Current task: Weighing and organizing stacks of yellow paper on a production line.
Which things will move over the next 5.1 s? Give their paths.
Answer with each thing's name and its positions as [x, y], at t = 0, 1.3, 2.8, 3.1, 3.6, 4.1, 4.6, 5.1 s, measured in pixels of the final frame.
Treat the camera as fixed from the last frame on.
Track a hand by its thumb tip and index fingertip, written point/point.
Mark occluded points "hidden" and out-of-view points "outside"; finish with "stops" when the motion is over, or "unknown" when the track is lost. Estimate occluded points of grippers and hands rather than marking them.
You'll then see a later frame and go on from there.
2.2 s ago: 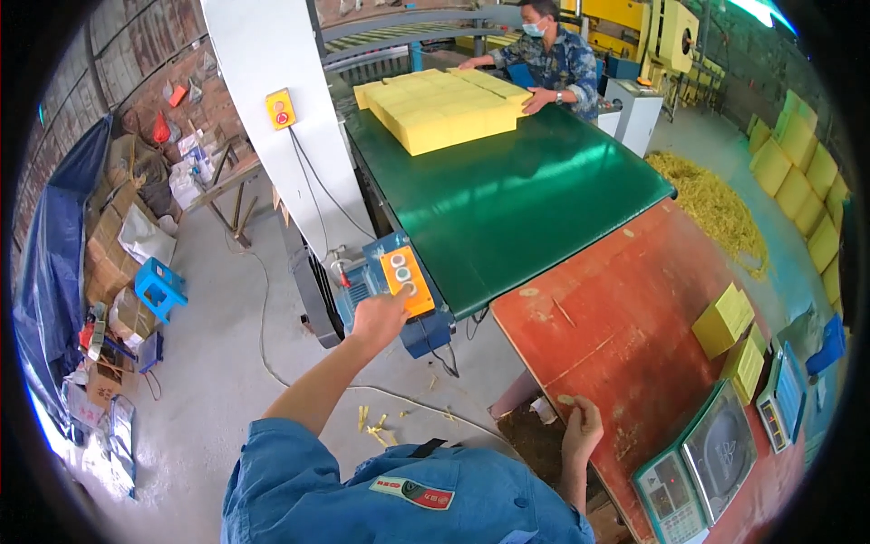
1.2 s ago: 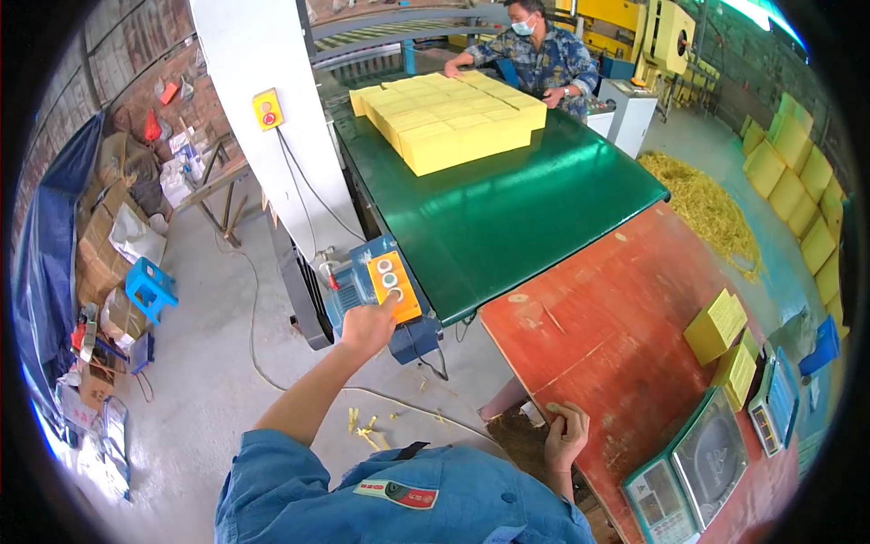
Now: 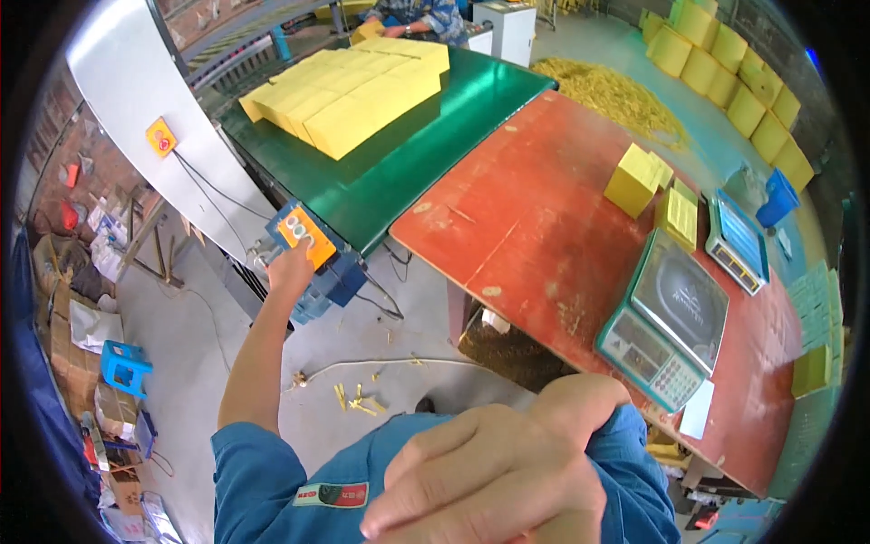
left hand: [306, 265]/[307, 247] [329, 266]/[321, 245] [324, 263]/[317, 243] [326, 263]/[319, 245] [325, 263]/[319, 244] [325, 265]/[318, 244] [323, 265]/[315, 244] [301, 262]/[294, 244]
right hand: outside [336, 268]/[326, 241] [326, 266]/[321, 242] [326, 266]/[323, 243] [328, 265]/[322, 241] [328, 266]/[322, 242] [326, 266]/[320, 241] [375, 331]/[368, 302]

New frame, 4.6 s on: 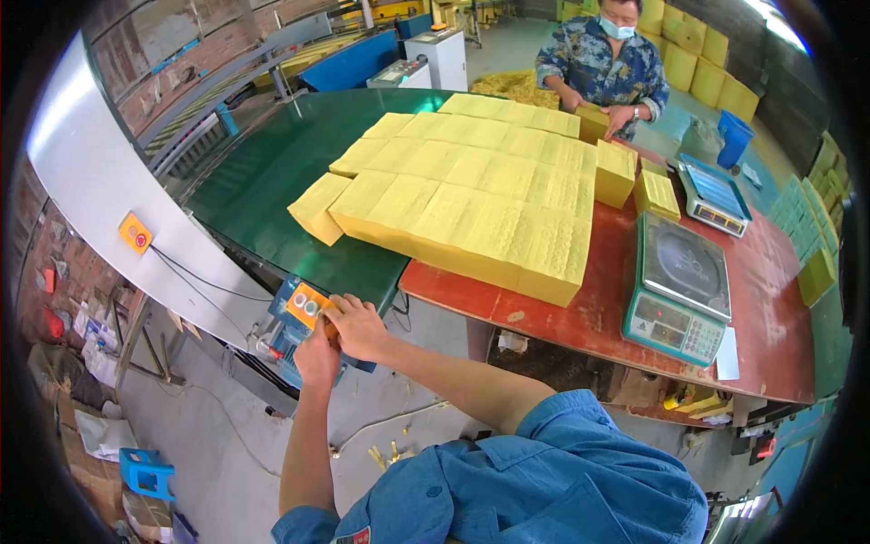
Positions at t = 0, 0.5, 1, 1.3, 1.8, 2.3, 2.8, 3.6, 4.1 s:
stack of yellow paper: [318, 208] [318, 208] [318, 208] [318, 208] [318, 208] [349, 229] [354, 236] [360, 275] [383, 306]
left hand: [336, 333]/[322, 314] [311, 335]/[299, 319] [402, 319]/[395, 304] [414, 296]/[407, 286] [341, 193]/[330, 184] [341, 215]/[336, 220] [359, 191]/[355, 200] [340, 249]/[343, 255] [364, 274]/[368, 274]
right hand: [341, 333]/[328, 311] [412, 384]/[396, 358] [574, 412]/[569, 403] [559, 404]/[551, 394] [473, 377]/[467, 368] [410, 327]/[404, 319] [393, 290]/[394, 268] [402, 300]/[405, 279] [423, 334]/[409, 322]

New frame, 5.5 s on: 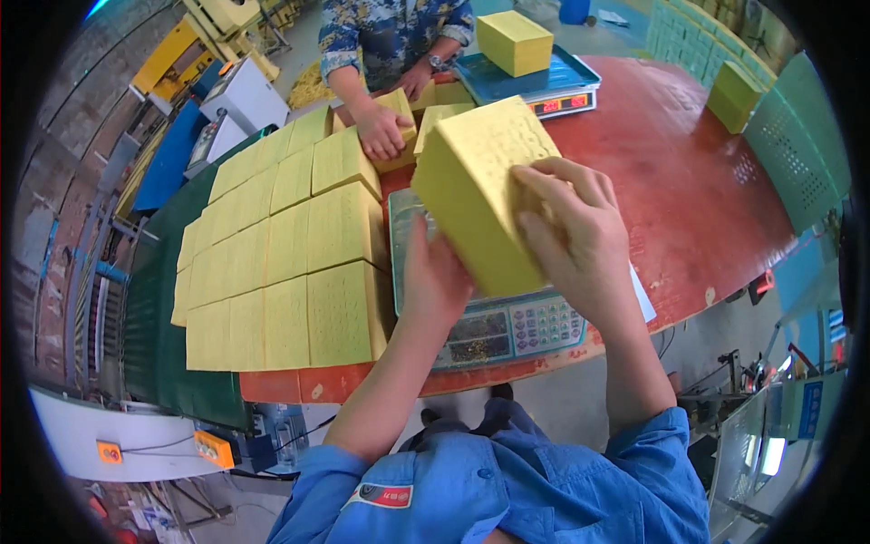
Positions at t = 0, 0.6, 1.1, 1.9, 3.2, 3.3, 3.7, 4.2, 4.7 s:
stack of yellow paper: [487, 194] [476, 294] stops
left hand: [425, 216]/[468, 203] [424, 412]/[432, 393] [406, 385]/[432, 368] [404, 380]/[427, 365] [387, 380]/[408, 364] [389, 379]/[409, 363] [390, 378]/[410, 361] [387, 375]/[411, 359] [398, 382]/[429, 371]
right hand: [531, 217]/[526, 175] [584, 353]/[576, 345] [485, 509]/[488, 510] [446, 516]/[447, 512] [427, 486]/[428, 486] [425, 487]/[425, 488] [430, 486]/[430, 488] [433, 484]/[433, 486] [436, 480]/[438, 480]

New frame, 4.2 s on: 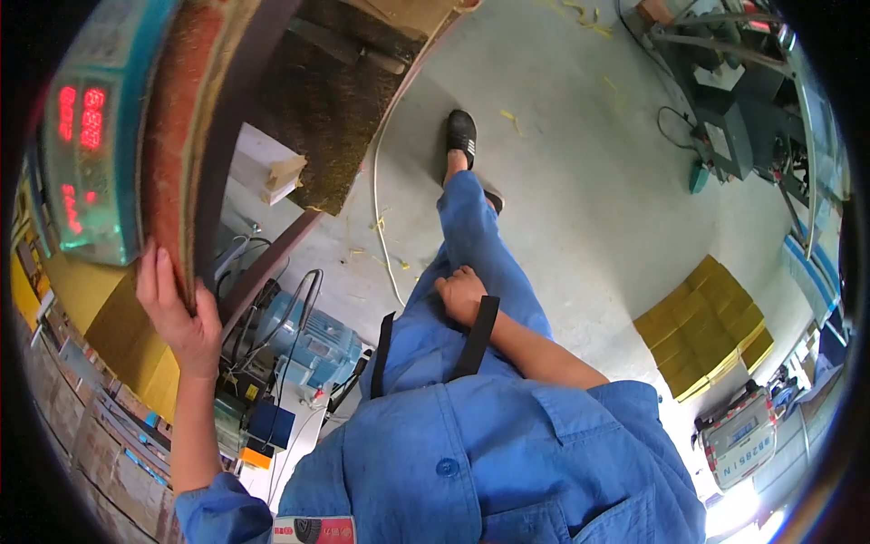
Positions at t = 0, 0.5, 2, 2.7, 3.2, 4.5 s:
left hand: [187, 282]/[159, 248] [207, 273]/[185, 236] [194, 288]/[164, 259] [192, 293]/[163, 262] [204, 289]/[176, 253] [232, 251]/[203, 217]
right hand: [445, 293]/[448, 295] [445, 286]/[449, 282] [480, 228]/[479, 221] [491, 260]/[491, 257] [476, 219]/[473, 214] unknown

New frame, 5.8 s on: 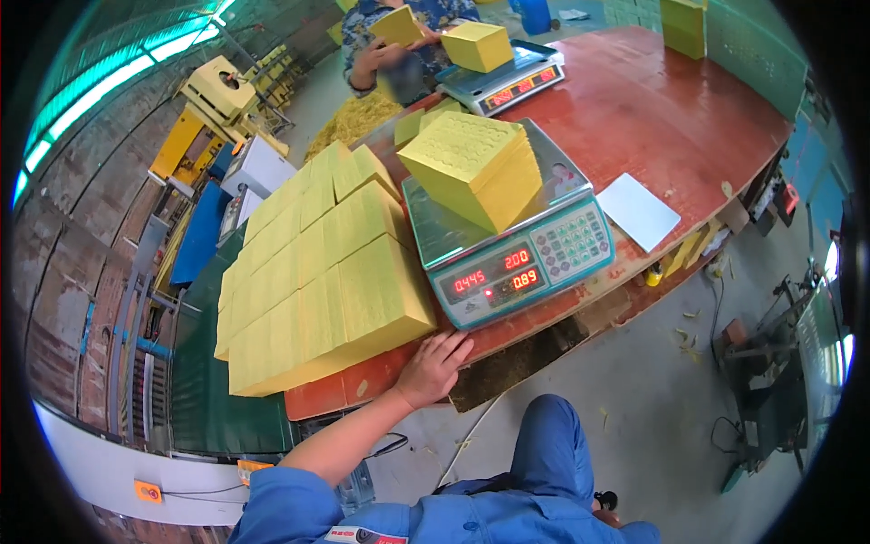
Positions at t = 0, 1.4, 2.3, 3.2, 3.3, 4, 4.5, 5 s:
stack of yellow paper: [224, 330] [224, 330] [224, 330] [224, 330] [224, 330] [226, 333] [247, 333] [248, 337]
left hand: [454, 368]/[471, 340] [453, 368]/[470, 342] [465, 373]/[466, 346] [450, 150]/[437, 156] [405, 181]/[384, 176] [223, 324]/[222, 314] [248, 310]/[245, 300] [247, 313]/[244, 299]

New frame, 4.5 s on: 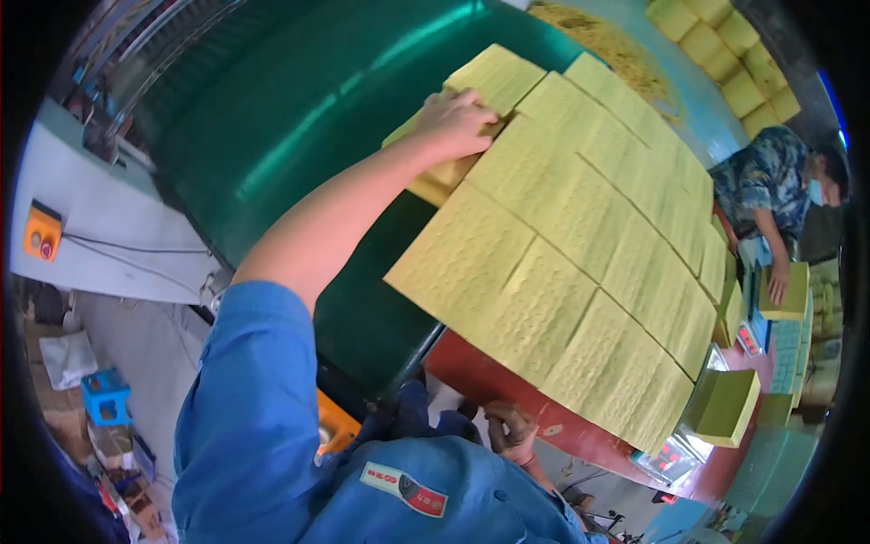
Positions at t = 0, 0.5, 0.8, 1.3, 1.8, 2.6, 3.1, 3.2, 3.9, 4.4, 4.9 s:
stack of yellow paper: [438, 156] [430, 159] [417, 162] [311, 255] [299, 260] [374, 342] [456, 398] [464, 400] [467, 408] [457, 416] [525, 497]
left hand: [480, 141]/[485, 120] [475, 143]/[482, 114] [452, 152]/[461, 123] [328, 218]/[313, 191] [278, 223]/[284, 217] [353, 325]/[348, 291] [446, 389]/[420, 350] [456, 393]/[427, 356] [427, 429]/[424, 391] [413, 426]/[420, 388] [480, 513]/[492, 488]
right hand: [490, 419]/[486, 412] [492, 416]/[488, 411] [490, 419]/[487, 412] [489, 418]/[485, 413] [453, 405]/[451, 385] [441, 376]/[448, 345] [514, 434]/[525, 407] [535, 446]/[549, 419] [511, 415]/[518, 384] [493, 419]/[505, 392] [573, 491]/[564, 467]

